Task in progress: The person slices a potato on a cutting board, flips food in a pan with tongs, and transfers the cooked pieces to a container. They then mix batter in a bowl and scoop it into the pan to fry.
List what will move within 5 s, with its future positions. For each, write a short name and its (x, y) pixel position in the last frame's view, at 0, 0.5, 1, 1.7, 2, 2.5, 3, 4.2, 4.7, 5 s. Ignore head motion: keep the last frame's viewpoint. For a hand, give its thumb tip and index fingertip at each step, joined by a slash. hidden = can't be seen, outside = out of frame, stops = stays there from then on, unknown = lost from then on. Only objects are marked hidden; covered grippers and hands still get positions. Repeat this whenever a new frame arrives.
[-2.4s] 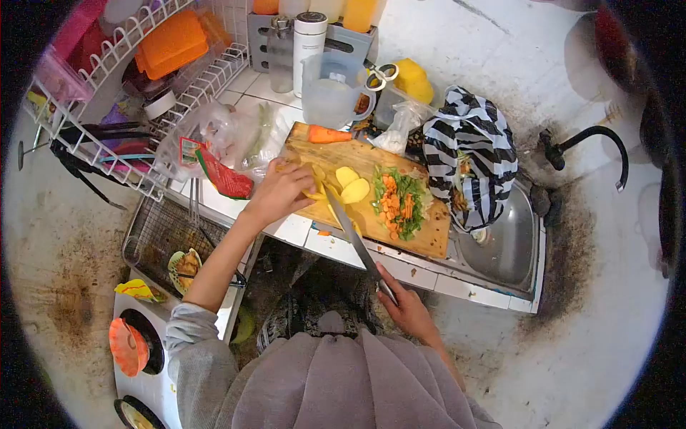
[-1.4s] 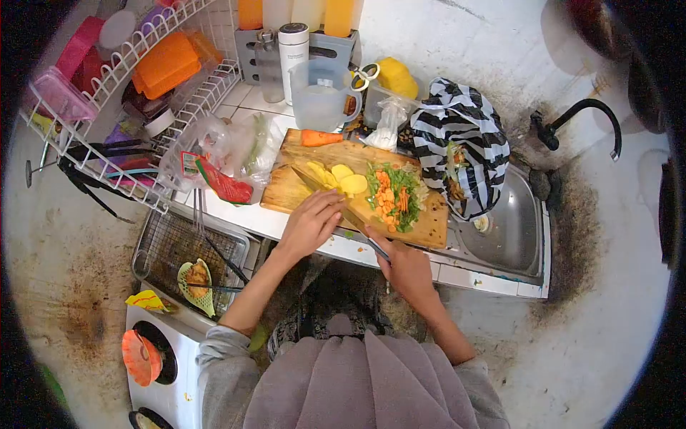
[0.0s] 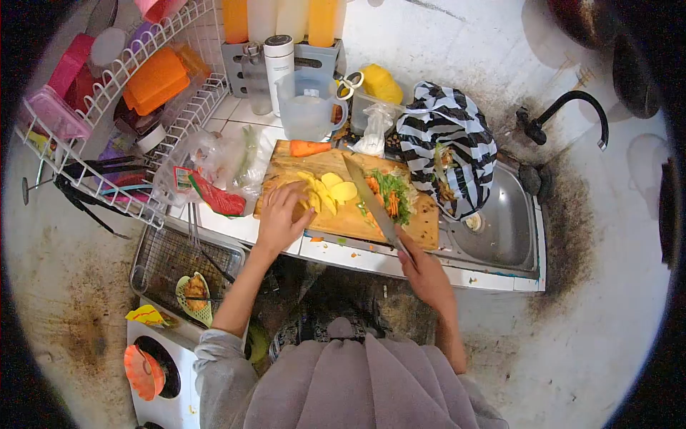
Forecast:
large kitchen knife: (377, 211) (370, 209) (381, 183) (378, 180) (378, 180) hidden hidden hidden hidden hidden
black and steel tongs: (220, 284) (220, 284) (220, 284) (200, 305) (200, 303) (207, 425) outside outside outside outside
left hand: (312, 213)/(306, 202) (318, 216)/(296, 188) (330, 281)/(317, 263) (314, 391)/(303, 387) (316, 421)/(307, 418) outside outside outside stops
right hand: (402, 256)/(403, 231) (386, 256)/(389, 229) (408, 230)/(406, 205) (225, 314)/(213, 274) (227, 309)/(221, 270) outside/(234, 422) outside outside outside outside

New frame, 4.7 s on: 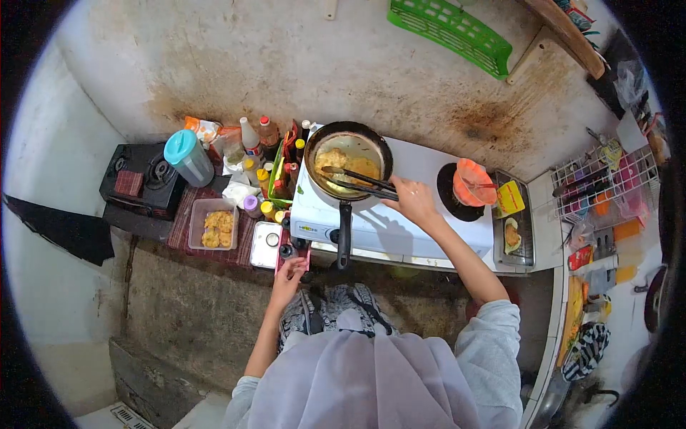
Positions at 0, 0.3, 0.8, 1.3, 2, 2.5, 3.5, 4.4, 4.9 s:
black and steel tongs: (362, 182) (369, 169) (387, 162) (402, 166) (414, 157) (401, 190) (393, 177) (389, 180) (368, 174)
golden fritter: (363, 169) (363, 169) (363, 169) (361, 173) (365, 155) (354, 173) (361, 168) stops
right hand: (386, 201)/(396, 184) (388, 189)/(399, 173) (406, 176)/(424, 173) (428, 173)/(444, 170) (439, 173)/(452, 162) (429, 210)/(441, 194) (412, 196)/(418, 181) (408, 179)/(428, 200) (395, 183)/(419, 203)

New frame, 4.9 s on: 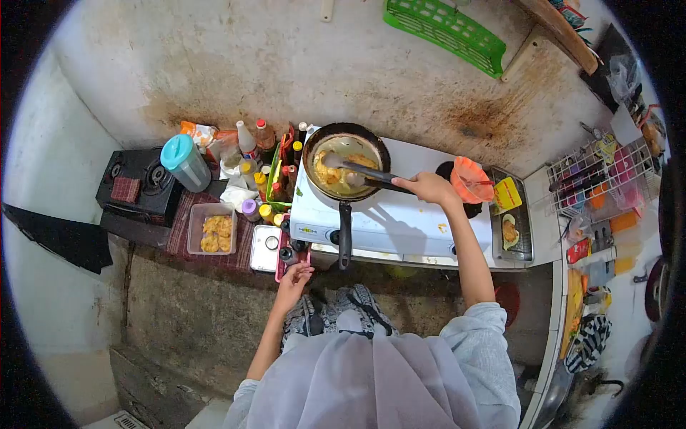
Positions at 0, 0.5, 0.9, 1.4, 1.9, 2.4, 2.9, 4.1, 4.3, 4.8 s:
black and steel tongs: (368, 174) (372, 175) (371, 176) (377, 153) (374, 159) (356, 154) (362, 169) (525, 223) (530, 263) (539, 247)
golden fritter: (327, 167) (323, 171) (323, 167) (334, 144) (332, 158) (326, 160) (330, 168) stops
left hand: (307, 275)/(307, 265) (305, 276)/(305, 266) (307, 277)/(307, 266) (309, 276)/(308, 266) (307, 276)/(308, 267) (307, 276)/(307, 266) (307, 276)/(306, 266) (397, 297)/(399, 290) (438, 298)/(440, 291) (507, 288)/(508, 286)
right hand: (395, 182)/(418, 201) (394, 175)/(410, 195) (394, 180)/(409, 194) (396, 172)/(411, 160) (401, 169)/(407, 151) (379, 166)/(389, 153) (387, 181)/(393, 162) (516, 255)/(513, 256) (523, 281)/(525, 287) (536, 270)/(524, 270)

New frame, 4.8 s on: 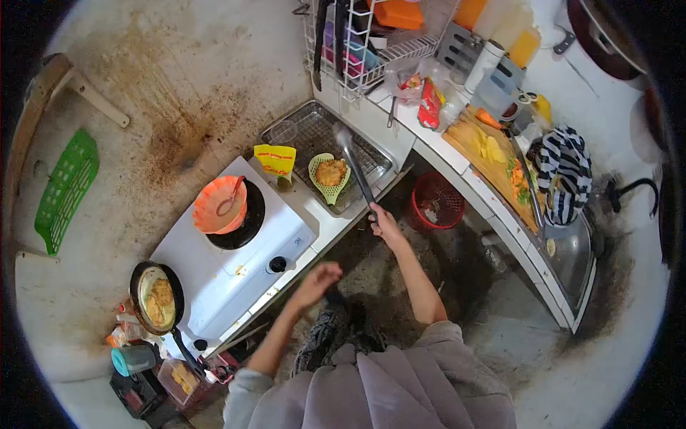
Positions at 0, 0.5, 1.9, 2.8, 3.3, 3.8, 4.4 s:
black and steel tongs: (357, 169) (373, 160) (349, 234) outside outside (168, 396) (178, 388)
light green plastic strainer: (329, 177) (329, 176) (298, 273) outside outside outside outside
golden fritter: (331, 172) (329, 172) (294, 266) outside outside (149, 397) (167, 384)
golden fritter: hidden hidden hidden hidden outside outside (160, 420)
left hand: (335, 277)/(339, 270) (328, 197)/(321, 200) (322, 298)/(320, 296) outside outside outside outside
right hand: (374, 203)/(369, 208) (386, 187)/(370, 191) (402, 218)/(401, 215) (296, 423)/(298, 411) outside/(235, 427) (183, 401)/(188, 398) (187, 395)/(197, 390)

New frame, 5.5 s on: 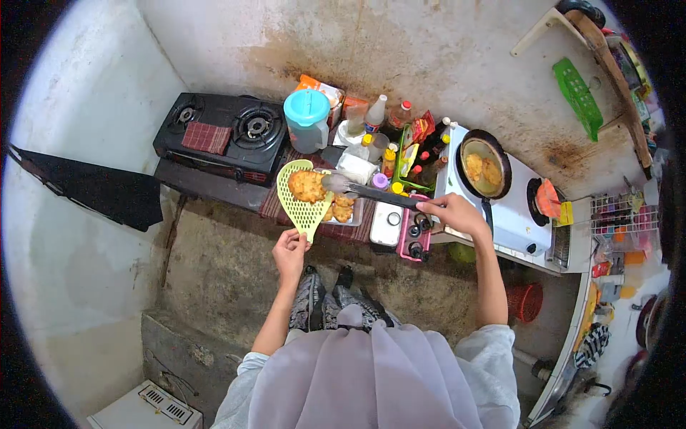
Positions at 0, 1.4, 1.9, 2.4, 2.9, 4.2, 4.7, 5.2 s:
black and steel tongs: (373, 193) (366, 206) (356, 215) (360, 216) (367, 211) (539, 316) (538, 365) (569, 320)
light green plastic strainer: (304, 198) (264, 232) (261, 239) (264, 237) (262, 235) (470, 275) (517, 314) (549, 279)
golden fritter: (308, 186) (331, 190) (328, 192) (328, 192) (328, 192) hidden hidden hidden
left hand: (304, 234)/(302, 231) (273, 262)/(270, 261) (271, 267)/(269, 266) (271, 266)/(269, 266) (270, 265)/(268, 264) (470, 316)/(469, 308) (520, 341)/(519, 335) (555, 299)/(555, 294)
right hand: (421, 209)/(430, 212) (381, 224)/(392, 217) (373, 230)/(377, 215) (380, 230)/(379, 212) (384, 224)/(388, 210) (521, 349)/(512, 343) (520, 383)/(516, 380) (557, 340)/(553, 338)

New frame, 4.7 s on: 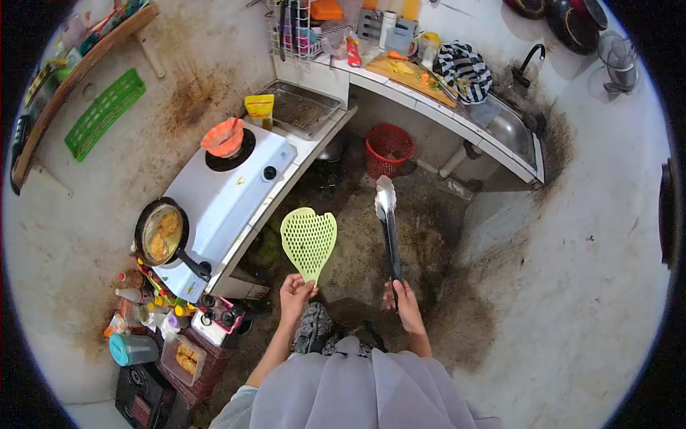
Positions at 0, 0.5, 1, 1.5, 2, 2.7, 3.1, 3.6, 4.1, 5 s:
black and steel tongs: (390, 236) (368, 136) (331, 108) (321, 101) (324, 95) (334, 96) stops
light green plastic strainer: (309, 241) (314, 154) (301, 131) stops
small clear plastic container: hidden hidden hidden hidden hidden hidden hidden hidden (305, 16) (337, 14)
left hand: (311, 282)/(306, 277) (321, 166)/(317, 165) (311, 130)/(306, 132) (311, 126)/(306, 127) (306, 124)/(306, 128) (381, 76)/(382, 79) (390, 43)/(387, 37) (305, 16)/(291, 14) (310, 12)/(297, 12) (334, 15)/(325, 18)
right hand: (398, 280)/(392, 280) (383, 173)/(382, 176) (345, 125)/(353, 122) (331, 114)/(338, 106) (331, 110)/(337, 101) (402, 77)/(404, 75) (391, 64)/(397, 52) (391, 63)/(394, 56) (392, 61)/(394, 56) (396, 60)/(395, 56)

